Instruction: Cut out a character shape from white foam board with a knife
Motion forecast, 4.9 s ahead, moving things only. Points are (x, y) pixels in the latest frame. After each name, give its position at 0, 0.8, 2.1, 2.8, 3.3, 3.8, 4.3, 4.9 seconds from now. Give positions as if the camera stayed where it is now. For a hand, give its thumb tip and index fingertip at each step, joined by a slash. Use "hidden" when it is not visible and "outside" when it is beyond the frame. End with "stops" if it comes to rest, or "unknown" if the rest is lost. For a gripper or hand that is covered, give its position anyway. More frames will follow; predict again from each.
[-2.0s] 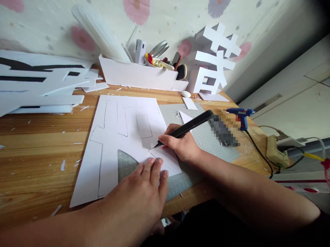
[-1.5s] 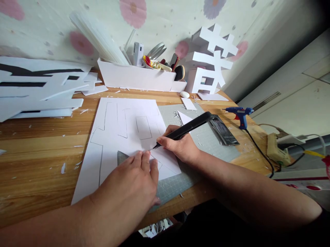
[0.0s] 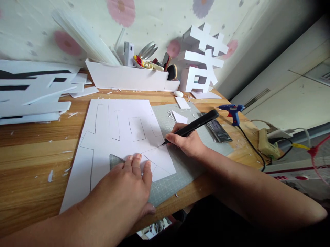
black utility knife: (191, 127) (197, 123) (175, 130) (187, 128) (195, 126) (193, 127) (192, 149) (183, 177)
left hand: (143, 204)/(145, 164) (142, 202)/(145, 164) (147, 204)/(145, 164) (144, 203)/(147, 163) (142, 203)/(146, 164) (141, 202)/(146, 166) (145, 181)/(149, 170) (147, 168)/(149, 176)
right hand: (164, 136)/(173, 140) (174, 131)/(181, 135) (146, 141)/(158, 144) (159, 136)/(169, 141) (168, 134)/(175, 138) (178, 127)/(185, 132) (167, 148)/(163, 137) (164, 182)/(161, 156)

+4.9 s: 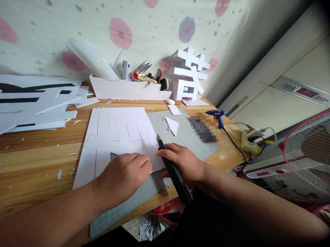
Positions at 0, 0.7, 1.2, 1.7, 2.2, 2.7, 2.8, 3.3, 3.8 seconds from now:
white foam board with traced character: (118, 141) (115, 134) (116, 133) (115, 134) (115, 133) (117, 129) (114, 126) (105, 123) (129, 112)
black utility knife: (174, 172) (171, 161) (164, 167) (174, 153) (164, 159) (175, 148) (178, 151) (179, 143) (187, 144)
triangular white foam offcut: hidden hidden hidden (155, 145) (151, 144) (159, 131) (157, 131) (149, 137) (156, 147)
left hand: (144, 165)/(146, 172) (141, 157)/(146, 156) (142, 157)/(144, 157) (143, 159)/(146, 158) (140, 158)/(142, 158) (155, 155)/(155, 156) (145, 147)/(148, 150) (140, 141)/(139, 147) (137, 132)/(137, 124)
right hand: (158, 177)/(155, 155) (156, 164)/(153, 147) (150, 162)/(150, 151) (162, 143)/(159, 139) (153, 157)/(154, 142) (164, 139)/(167, 128) (166, 139)/(169, 128) (156, 139)/(166, 130) (161, 144)/(170, 132)

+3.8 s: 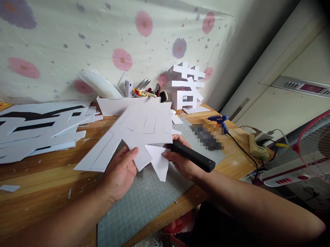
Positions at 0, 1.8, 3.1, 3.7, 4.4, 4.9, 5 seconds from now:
white foam board with traced character: (131, 129) (125, 109) (153, 129) (138, 125) (120, 120) (124, 122) (124, 122)
black utility knife: (190, 155) (174, 161) (152, 184) (153, 196) (161, 181) (163, 185) (163, 185)
left hand: (140, 148)/(140, 139) (125, 135)/(120, 143) (140, 154)/(137, 169) unknown
right hand: (163, 157)/(172, 144) (163, 156)/(165, 152) (151, 194)/(149, 192) (149, 207)/(152, 200) (133, 188)/(146, 182) (140, 188)/(146, 183) (140, 189)/(147, 183)

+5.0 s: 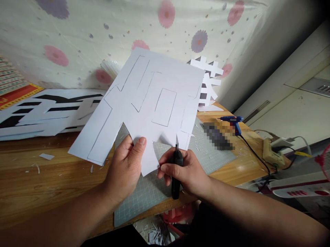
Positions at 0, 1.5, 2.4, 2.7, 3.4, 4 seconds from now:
white foam board with traced character: (144, 108) (153, 105) (148, 106) (147, 104) (147, 104) (153, 107)
black utility knife: (176, 170) (178, 167) (165, 174) (162, 168) (163, 164) (163, 164)
left hand: (147, 136)/(145, 148) (150, 140)/(151, 145) (144, 131)/(144, 147) (147, 132)/(145, 148) (149, 134)/(145, 150) (151, 137)/(146, 152)
right hand: (156, 169)/(160, 166) (158, 171)/(165, 170) (159, 180)/(159, 175) (158, 175)/(157, 170) (161, 169)/(160, 163) (159, 165)/(159, 161)

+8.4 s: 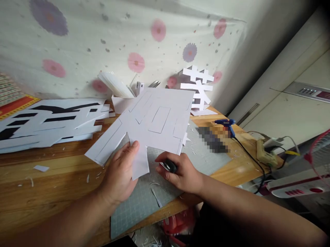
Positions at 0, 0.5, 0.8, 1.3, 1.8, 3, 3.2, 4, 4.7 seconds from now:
white foam board with traced character: (146, 123) (153, 126) (157, 128) (160, 129) (161, 129) (162, 124) (160, 122) (148, 124) (128, 107)
black utility knife: (169, 165) (167, 159) (167, 161) (167, 162) hidden (167, 163) (167, 161) (168, 162) (167, 185)
left hand: (144, 141)/(142, 154) (148, 148)/(142, 170) (152, 150)/(144, 171) (154, 152)/(148, 174) (157, 154)/(150, 172) (157, 154)/(152, 175) (160, 156)/(154, 174) (153, 147)/(150, 155) (141, 137)/(132, 132)
right hand: (158, 170)/(156, 167) (157, 159)/(153, 158) stops

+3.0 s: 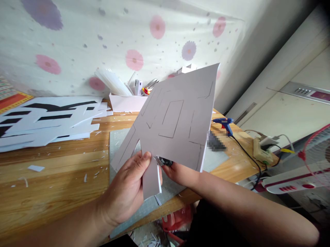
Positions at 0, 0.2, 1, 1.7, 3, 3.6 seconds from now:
white foam board with traced character: (161, 122) (160, 121) (147, 122) (126, 105) (138, 111) (132, 115)
black utility knife: (166, 161) (165, 160) (167, 161) (166, 183) (169, 179) (172, 162)
left hand: (156, 153)/(152, 174) (160, 155)/(153, 173) (152, 146)/(149, 154) (140, 136)/(130, 130) (145, 140)/(138, 136) (135, 129)/(132, 134)
right hand: (156, 160)/(153, 161) (159, 156)/(156, 157) (161, 162)/(154, 157) (159, 193)/(148, 173) (167, 177)/(170, 175) (161, 169)/(158, 161)

